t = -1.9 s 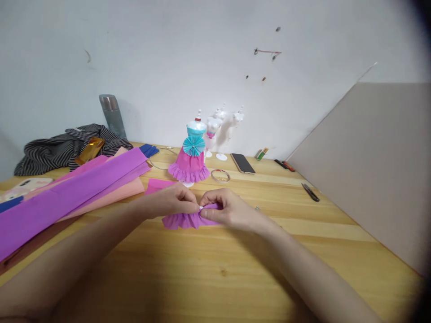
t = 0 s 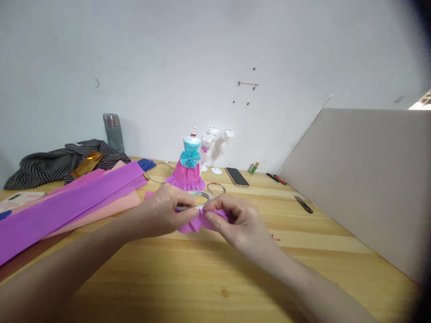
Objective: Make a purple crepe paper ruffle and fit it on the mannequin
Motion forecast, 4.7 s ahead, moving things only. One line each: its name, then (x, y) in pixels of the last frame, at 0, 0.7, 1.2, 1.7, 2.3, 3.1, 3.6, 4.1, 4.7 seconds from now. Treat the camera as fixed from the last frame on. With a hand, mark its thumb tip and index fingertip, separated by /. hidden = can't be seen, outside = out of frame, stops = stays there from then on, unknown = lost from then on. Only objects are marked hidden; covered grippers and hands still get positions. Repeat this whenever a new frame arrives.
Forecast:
purple crepe paper ruffle: (197, 223) (188, 225) (184, 227) (188, 223) (187, 222) (191, 226) (191, 218) stops
white tape roll: (194, 200) (193, 208) (191, 209) (194, 203) (191, 201) (193, 200) stops
left hand: (197, 210)/(182, 223) (202, 211)/(184, 223) (190, 216)/(171, 210) (192, 213)/(174, 211) (196, 208)/(175, 213) (195, 211)/(177, 217) (195, 204)/(176, 211) (195, 206)/(177, 211) (195, 209)/(179, 217)
right hand: (208, 211)/(206, 220) (202, 210)/(206, 219) (199, 214)/(203, 221) (202, 212)/(206, 218) (204, 213)/(207, 223) (202, 211)/(212, 217) (202, 209)/(209, 214) (206, 213)/(208, 221) (202, 210)/(209, 216)

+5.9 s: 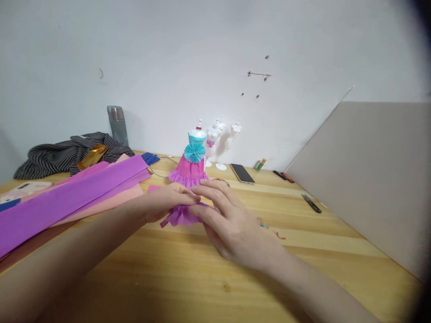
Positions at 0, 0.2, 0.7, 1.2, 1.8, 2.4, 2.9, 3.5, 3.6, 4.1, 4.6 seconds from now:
purple crepe paper ruffle: (184, 215) (188, 215) (192, 215) (203, 206) (204, 205) (207, 208) stops
white tape roll: (196, 214) (196, 217) (203, 205) (197, 188) (195, 185) (198, 185) (201, 184) (202, 184) (202, 182) (202, 182) (199, 185)
right hand: (209, 216)/(192, 213) (212, 211)/(203, 222) (209, 233)/(200, 236) (212, 184)/(220, 200) (209, 201)/(212, 206) (210, 201)/(209, 210) (209, 202)/(209, 209) (208, 200)/(218, 212) stops

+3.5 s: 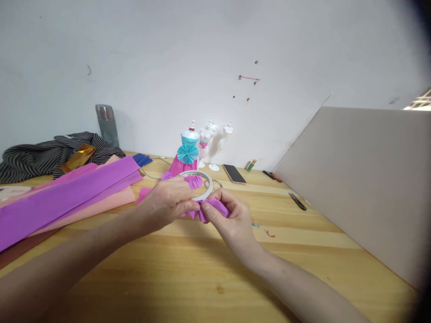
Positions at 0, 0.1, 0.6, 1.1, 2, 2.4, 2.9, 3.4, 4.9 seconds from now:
purple crepe paper ruffle: (201, 213) (202, 211) (202, 211) (202, 212) (200, 209) (196, 207) (191, 208) (197, 212) (201, 213)
left hand: (204, 204)/(199, 211) (204, 203)/(196, 209) (204, 204)/(200, 205) (203, 203)/(193, 214) (197, 200)/(185, 213) (193, 198)/(177, 211) (194, 198)/(174, 210) (200, 205)/(195, 215) (205, 207)/(197, 219)

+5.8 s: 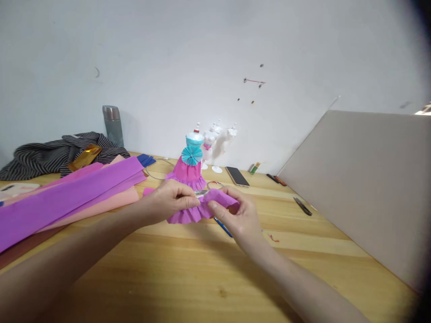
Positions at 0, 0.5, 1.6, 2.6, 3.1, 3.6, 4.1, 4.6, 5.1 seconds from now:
left hand: (201, 202)/(182, 210) (199, 210)/(199, 208) (205, 212)/(194, 215) (202, 210)/(192, 219) (203, 211)/(197, 221) (203, 213)/(198, 220) (201, 208)/(193, 218) (201, 206)/(191, 216) (199, 205)/(192, 214)
right hand: (208, 200)/(212, 206) (214, 204)/(217, 213) (208, 212)/(208, 226) (209, 208)/(211, 219) (209, 205)/(221, 216) (208, 205)/(221, 216) (209, 204)/(222, 214) (209, 209)/(218, 223) (211, 204)/(223, 214)

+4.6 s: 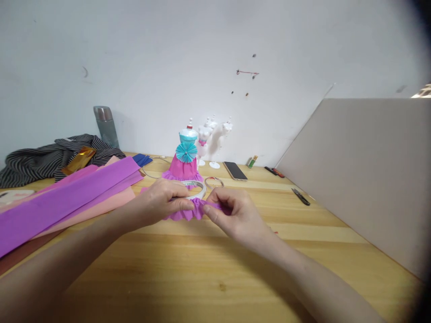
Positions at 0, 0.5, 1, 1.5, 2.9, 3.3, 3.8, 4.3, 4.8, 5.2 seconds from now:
left hand: (195, 204)/(187, 214) (194, 202)/(188, 212) (196, 203)/(189, 213) (198, 205)/(190, 214) (194, 206)/(187, 211) (198, 208)/(189, 214) (196, 205)/(180, 216) (193, 191)/(177, 209) (190, 199)/(172, 207) (191, 199)/(176, 211)
right hand: (203, 206)/(213, 219) (205, 200)/(217, 210) (204, 205)/(214, 214) (202, 204)/(207, 216) (200, 203)/(202, 214) (202, 205)/(204, 218) (204, 202)/(205, 213) (202, 201)/(207, 211) (205, 202)/(211, 210) (202, 204)/(206, 212)

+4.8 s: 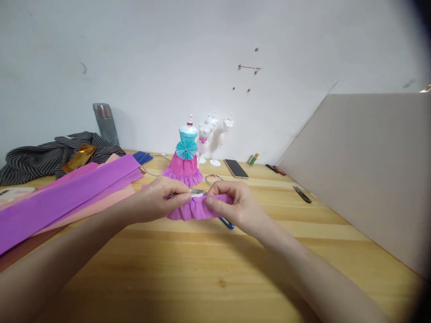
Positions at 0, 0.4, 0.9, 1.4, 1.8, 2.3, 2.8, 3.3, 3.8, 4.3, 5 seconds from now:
purple crepe paper ruffle: (196, 208) (196, 208) (195, 207) (195, 208) (189, 209) (183, 215) (186, 217) (193, 208) (192, 210) (192, 210) (195, 210)
white tape roll: (190, 193) (190, 191) (189, 190) (188, 186) (191, 194) (184, 200) (187, 199) (184, 190) stops
left hand: (190, 197)/(171, 204) (190, 197)/(175, 208) (191, 194)/(179, 209) (192, 199)/(185, 211) (191, 198)/(174, 213) (196, 192)/(177, 212) (195, 212)/(175, 217) (190, 204)/(185, 215) (189, 202)/(183, 217) (188, 203)/(186, 218) (188, 205)/(180, 217)
right hand: (205, 199)/(211, 207) (202, 201)/(206, 209) (200, 199)/(205, 208) (197, 199)/(215, 204) (192, 206)/(195, 205) (188, 210)/(194, 209) (191, 209)/(188, 209) (200, 200)/(204, 202) (199, 206)/(201, 217) (196, 203)/(200, 212) (194, 202)/(206, 206)

